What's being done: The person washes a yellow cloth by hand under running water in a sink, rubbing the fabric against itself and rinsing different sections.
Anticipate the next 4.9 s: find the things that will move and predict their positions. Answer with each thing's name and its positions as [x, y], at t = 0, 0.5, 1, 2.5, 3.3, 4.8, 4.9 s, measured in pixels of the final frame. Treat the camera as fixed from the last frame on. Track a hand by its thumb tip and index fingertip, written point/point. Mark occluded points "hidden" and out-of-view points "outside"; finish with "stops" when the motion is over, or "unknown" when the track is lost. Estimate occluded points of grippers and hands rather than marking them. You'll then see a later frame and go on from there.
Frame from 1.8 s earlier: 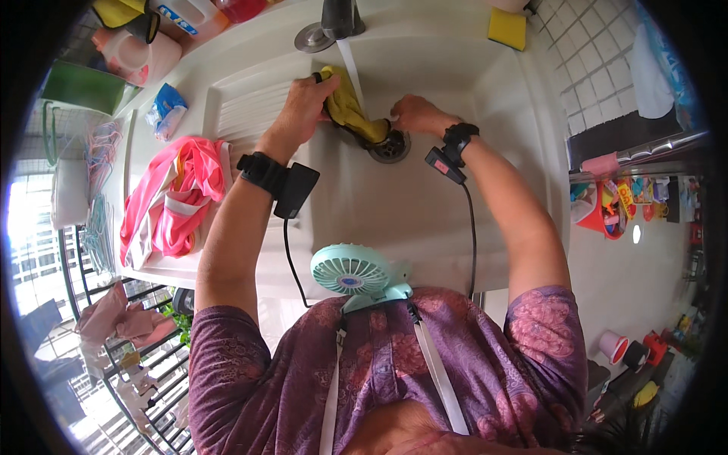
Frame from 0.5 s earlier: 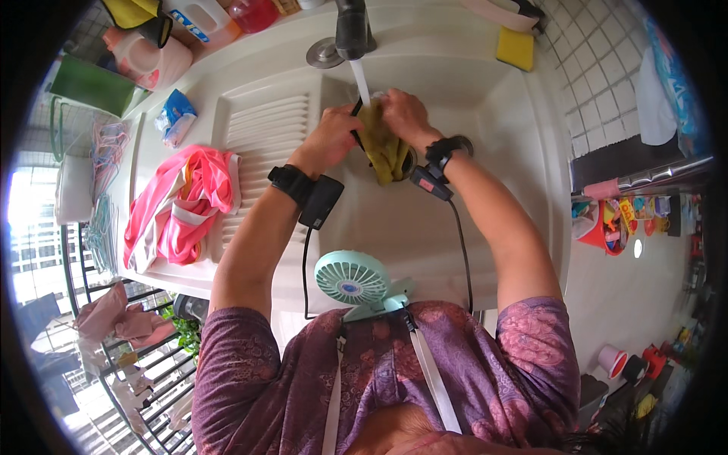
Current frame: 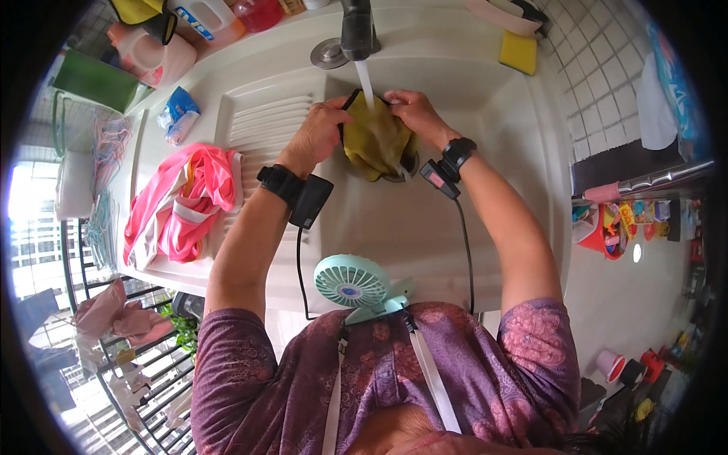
left hand: [341, 132]/[356, 122] [369, 129]/[366, 131] [344, 96]/[357, 100] [345, 131]/[346, 120] [355, 108]/[360, 113] [341, 122]/[356, 115] [343, 125]/[359, 118]
right hand: [386, 108]/[383, 102] [379, 92]/[377, 94] [380, 97]/[385, 103] [381, 103]/[384, 110] [377, 126]/[372, 107] [384, 108]/[382, 103] [374, 109]/[372, 99]

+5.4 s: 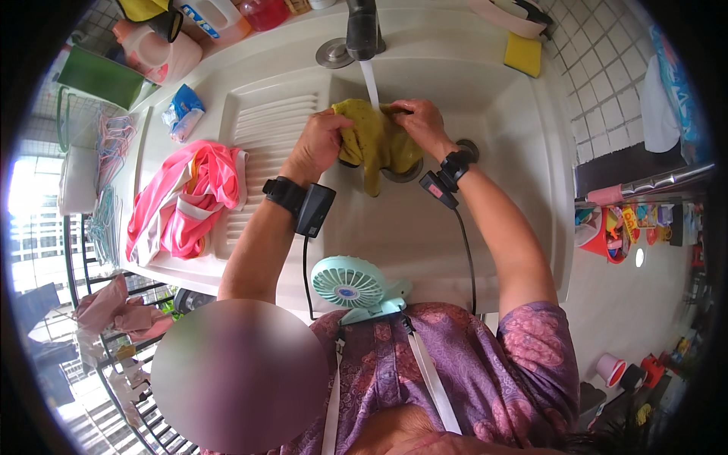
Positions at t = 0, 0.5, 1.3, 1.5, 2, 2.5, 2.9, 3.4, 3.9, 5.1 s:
yellow cloth with dark trim: [373, 140] [364, 137] [374, 133] [374, 131] [379, 135] [378, 132] [373, 134] [375, 131] [375, 115] [373, 108]
left hand: [349, 120]/[360, 114] [342, 133]/[359, 128] [355, 120]/[368, 110] [361, 122]/[371, 113] [370, 129]/[381, 117] [368, 127]/[384, 111] [372, 125]/[379, 113] [374, 124]/[378, 116] [367, 100]/[374, 100] [369, 99]/[373, 89]
right hand: [399, 114]/[394, 110] [375, 114]/[378, 115] [402, 103]/[404, 102] [420, 61]/[423, 56] outside outside [379, 113]/[373, 109] [386, 106]/[388, 104] [381, 99]/[390, 100] [384, 85]/[386, 82]

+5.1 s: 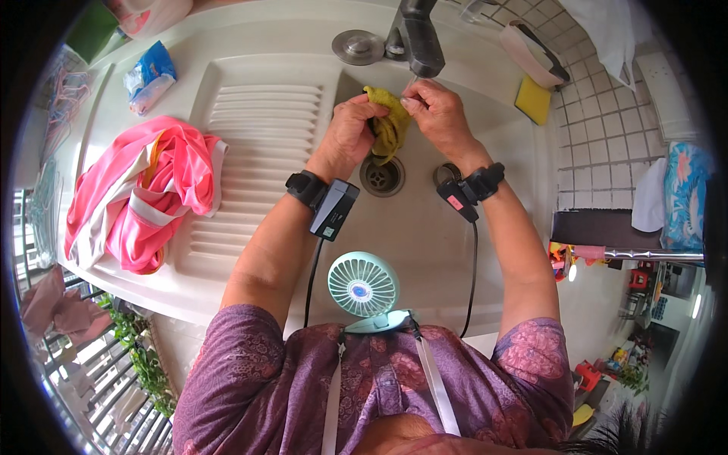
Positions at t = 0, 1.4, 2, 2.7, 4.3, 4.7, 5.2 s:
yellow cloth with dark trim: [387, 121] [387, 124] [378, 121] [375, 122] [363, 110] [375, 119] [373, 111]
left hand: [384, 108]/[391, 99] [377, 103]/[384, 96] [364, 98]/[375, 90] [358, 96]/[372, 89] [349, 88]/[356, 82] [350, 87]/[364, 83] [352, 87]/[365, 85]
right hand: [407, 99]/[411, 97] [428, 101]/[433, 105] [407, 111]/[409, 114] [454, 86]/[450, 104] [388, 140]/[389, 134] [412, 105]/[412, 100] [420, 105]/[419, 106]

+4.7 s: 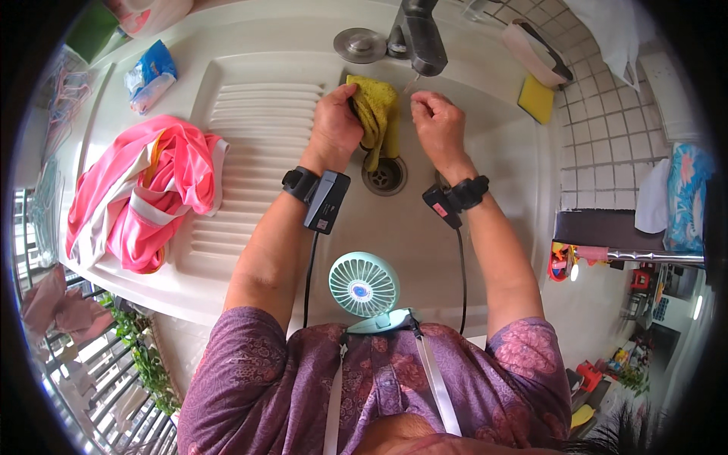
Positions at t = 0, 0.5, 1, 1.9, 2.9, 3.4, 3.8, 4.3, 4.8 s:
yellow cloth with dark trim: [377, 117] [375, 110] [375, 115] [381, 114] [376, 121] [378, 125] [386, 127] stops
left hand: [351, 85]/[366, 81] [353, 86]/[366, 83] [353, 84]/[370, 82] [359, 86]/[373, 85] [376, 102]/[385, 88] [380, 105]/[390, 90] [385, 107]/[394, 87] [381, 110]/[392, 88] [384, 112]/[395, 99]
right hand: [414, 103]/[414, 98] [422, 103]/[421, 104] [406, 105]/[409, 105] [426, 119]/[426, 131] [422, 104]/[422, 108] [401, 106]/[403, 104] [412, 105]/[415, 108] [437, 86]/[437, 94] [420, 93]/[417, 80]

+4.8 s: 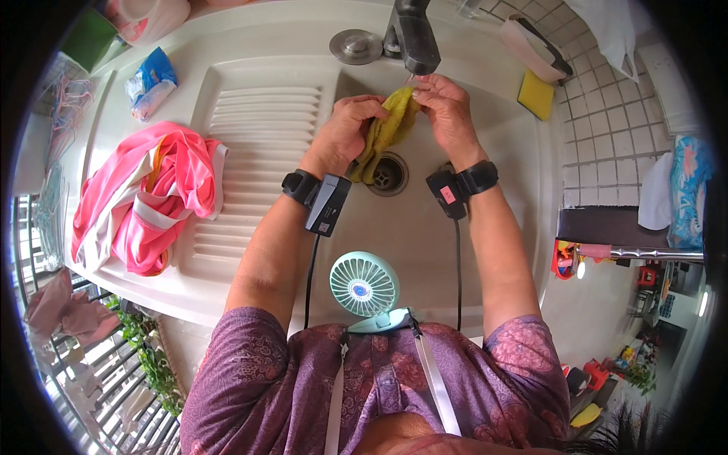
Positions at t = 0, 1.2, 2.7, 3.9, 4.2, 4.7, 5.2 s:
left hand: [381, 113]/[392, 99] [378, 97]/[385, 99] [397, 124]/[394, 119] [382, 104]/[386, 101] [377, 103]/[386, 98] [375, 105]/[386, 100] [366, 95]/[377, 95]
right hand: [417, 92]/[414, 80] [396, 108]/[399, 109] [410, 112]/[407, 110] [428, 100]/[433, 104] [413, 99]/[410, 97] [405, 101]/[407, 101] [415, 113]/[411, 111]

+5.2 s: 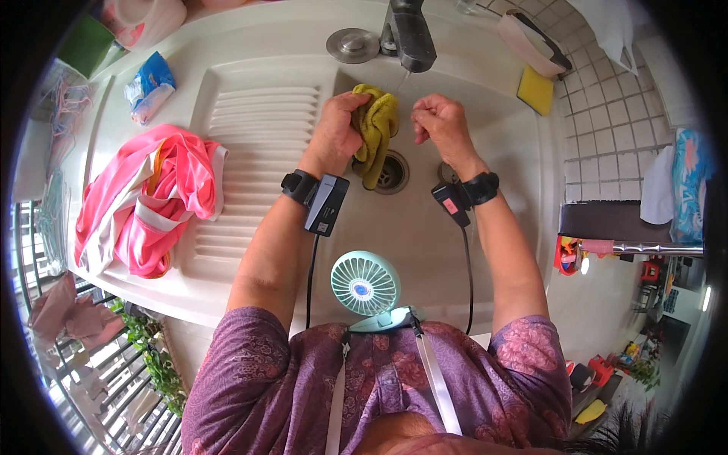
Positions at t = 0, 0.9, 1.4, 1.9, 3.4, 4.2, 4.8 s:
yellow cloth with dark trim: [375, 129] [383, 130] [381, 132] [379, 122] [362, 106] [373, 117] [374, 130]
left hand: [365, 93]/[377, 93] [397, 118]/[395, 111] [381, 103]/[388, 96] [375, 104]/[381, 91] [358, 90]/[356, 82] [373, 98]/[375, 89] [374, 102]/[376, 94]
right hand: [415, 111]/[411, 108] [401, 102]/[406, 106] [420, 75]/[423, 86] [399, 97]/[401, 97] [395, 135]/[387, 125] [390, 96]/[390, 94] [413, 88]/[420, 93]

